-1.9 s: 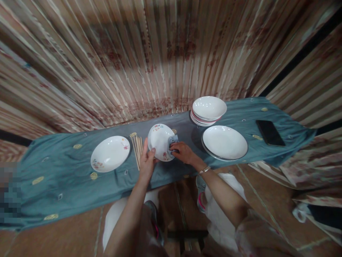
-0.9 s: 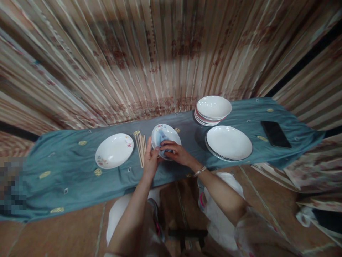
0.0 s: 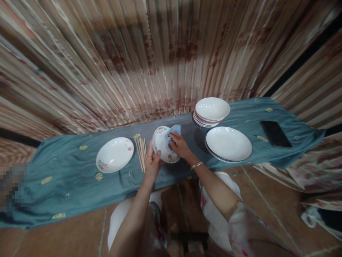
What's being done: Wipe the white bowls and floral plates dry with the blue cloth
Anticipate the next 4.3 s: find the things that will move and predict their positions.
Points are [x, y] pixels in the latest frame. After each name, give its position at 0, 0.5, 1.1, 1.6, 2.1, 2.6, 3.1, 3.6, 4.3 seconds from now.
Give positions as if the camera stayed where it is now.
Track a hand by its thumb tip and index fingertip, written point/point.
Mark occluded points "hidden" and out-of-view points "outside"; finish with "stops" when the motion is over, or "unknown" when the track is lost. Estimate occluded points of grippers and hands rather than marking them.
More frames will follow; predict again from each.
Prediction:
blue cloth: [174, 132] [162, 132] [157, 146] [162, 153] [164, 153] [164, 153] [176, 140] [168, 132] [158, 132]
right hand: [170, 141]/[166, 136] [160, 139]/[158, 130] [156, 147]/[151, 146] [165, 162]/[163, 161] [168, 165]/[167, 162] [169, 163]/[166, 163] [176, 151]/[172, 150] [167, 143]/[161, 136] [160, 145]/[153, 136]

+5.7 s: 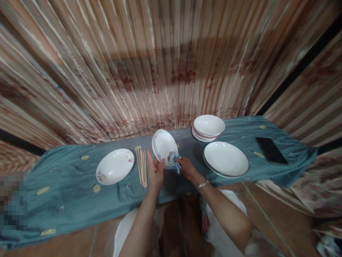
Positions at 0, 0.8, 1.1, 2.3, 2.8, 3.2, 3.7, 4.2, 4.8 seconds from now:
white floral plate: [165, 148] [167, 152] [162, 153] [164, 151] [162, 156] [158, 150] [159, 149] [162, 150] [161, 151]
blue cloth: [175, 161] [182, 153] [177, 153] [180, 152] [177, 149] [172, 157] [171, 160] [178, 157] [178, 154]
left hand: [166, 157]/[149, 150] [163, 165]/[161, 161] [160, 166]/[158, 162] [154, 162]/[154, 159] [157, 165]/[156, 164] [156, 162]/[154, 158] [159, 162]/[156, 156] [150, 159]/[149, 155] [154, 162]/[152, 158]
right hand: [173, 158]/[173, 162] [181, 152]/[182, 155] [176, 151]/[177, 156] [178, 151]/[180, 156] [175, 148]/[177, 152] [170, 154]/[172, 161] [169, 158]/[171, 167] [176, 156]/[180, 162] [176, 152]/[177, 158]

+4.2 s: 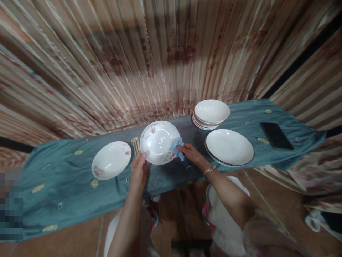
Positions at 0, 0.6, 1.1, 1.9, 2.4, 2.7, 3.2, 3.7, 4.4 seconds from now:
white floral plate: [160, 142] [159, 143] [156, 143] [162, 143] [160, 150] [159, 149] [160, 149] [157, 149] [155, 147]
blue cloth: [177, 148] [178, 145] [172, 154] [178, 152] [177, 152] [181, 141] [171, 136] [163, 133] [165, 135]
left hand: [147, 152]/[146, 147] [152, 155]/[150, 151] [154, 155]/[147, 151] [165, 162]/[165, 159] [169, 163]/[168, 161] [155, 157]/[154, 156] [153, 157]/[153, 156] [149, 155]/[149, 155] [147, 154]/[146, 155]
right hand: [175, 147]/[179, 154] [176, 143]/[177, 149] [169, 149]/[169, 158] [176, 149]/[180, 156] [175, 147]/[178, 156] [180, 141]/[180, 144] [168, 146]/[170, 129] [162, 144]/[160, 130] [163, 141]/[164, 128]

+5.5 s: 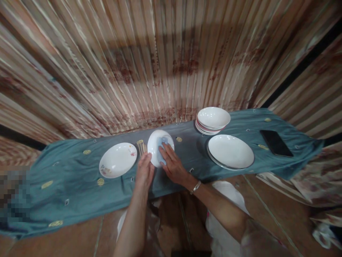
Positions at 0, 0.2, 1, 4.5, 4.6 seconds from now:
blue cloth: [162, 148] [159, 147] [173, 148] [174, 141] [174, 141]
left hand: [152, 153]/[150, 153] [159, 157]/[158, 155] [152, 156]/[150, 156] [156, 158]/[156, 158] [156, 158]/[156, 159]
right hand: [162, 162]/[159, 148] [157, 159]/[154, 145] [172, 139]/[168, 142] [174, 136]/[170, 132] [175, 135]/[170, 132]

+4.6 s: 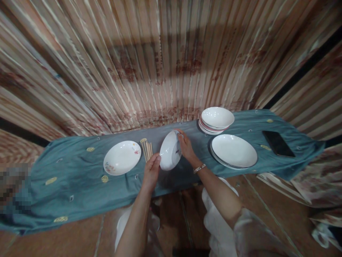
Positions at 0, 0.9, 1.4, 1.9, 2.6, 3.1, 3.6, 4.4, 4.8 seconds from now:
white floral plate: [171, 150] [171, 148] [168, 150] [162, 155] [163, 154] [168, 152] [170, 150] [170, 152] [165, 155]
blue cloth: [178, 140] [182, 137] [179, 139] [173, 147] [171, 155] [169, 147] [165, 148] [179, 141] [177, 149]
left hand: [161, 156]/[161, 156] [160, 157]/[158, 152] [156, 153]/[157, 152] [150, 154]/[152, 153] [150, 153]/[152, 152] [156, 153]/[157, 153] [160, 154]/[160, 153] [161, 153]/[160, 156] [152, 152]/[153, 153]
right hand: [180, 134]/[175, 130] [181, 133]/[178, 130] [178, 137]/[175, 131] [173, 149]/[173, 141] [169, 169]/[167, 154] [165, 161]/[166, 144] [161, 163]/[157, 150] [179, 139]/[177, 133] [177, 148]/[176, 140]

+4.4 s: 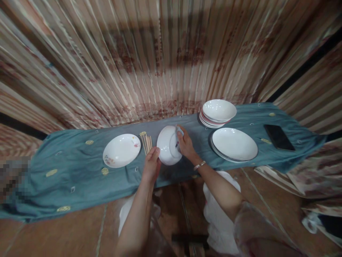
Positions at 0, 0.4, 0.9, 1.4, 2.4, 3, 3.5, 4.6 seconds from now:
white floral plate: [170, 145] [164, 148] [160, 146] [162, 146] [175, 134] [172, 137] [175, 140] [176, 141]
blue cloth: [178, 134] [176, 143] [170, 152] [161, 149] [193, 135] [192, 133] [181, 138] [170, 151]
left hand: [161, 147]/[159, 150] [151, 145]/[152, 146] [148, 146]/[149, 141] [150, 145]/[153, 139] [163, 145]/[161, 143] [167, 149]/[162, 145] [173, 151]/[166, 147] [171, 151]/[161, 143]
right hand: [179, 133]/[177, 126] [177, 142]/[176, 134] [166, 162]/[170, 145] [165, 158]/[156, 150] [189, 132]/[187, 132] [190, 132]/[188, 138] [180, 146]/[178, 138] [173, 154]/[163, 151]

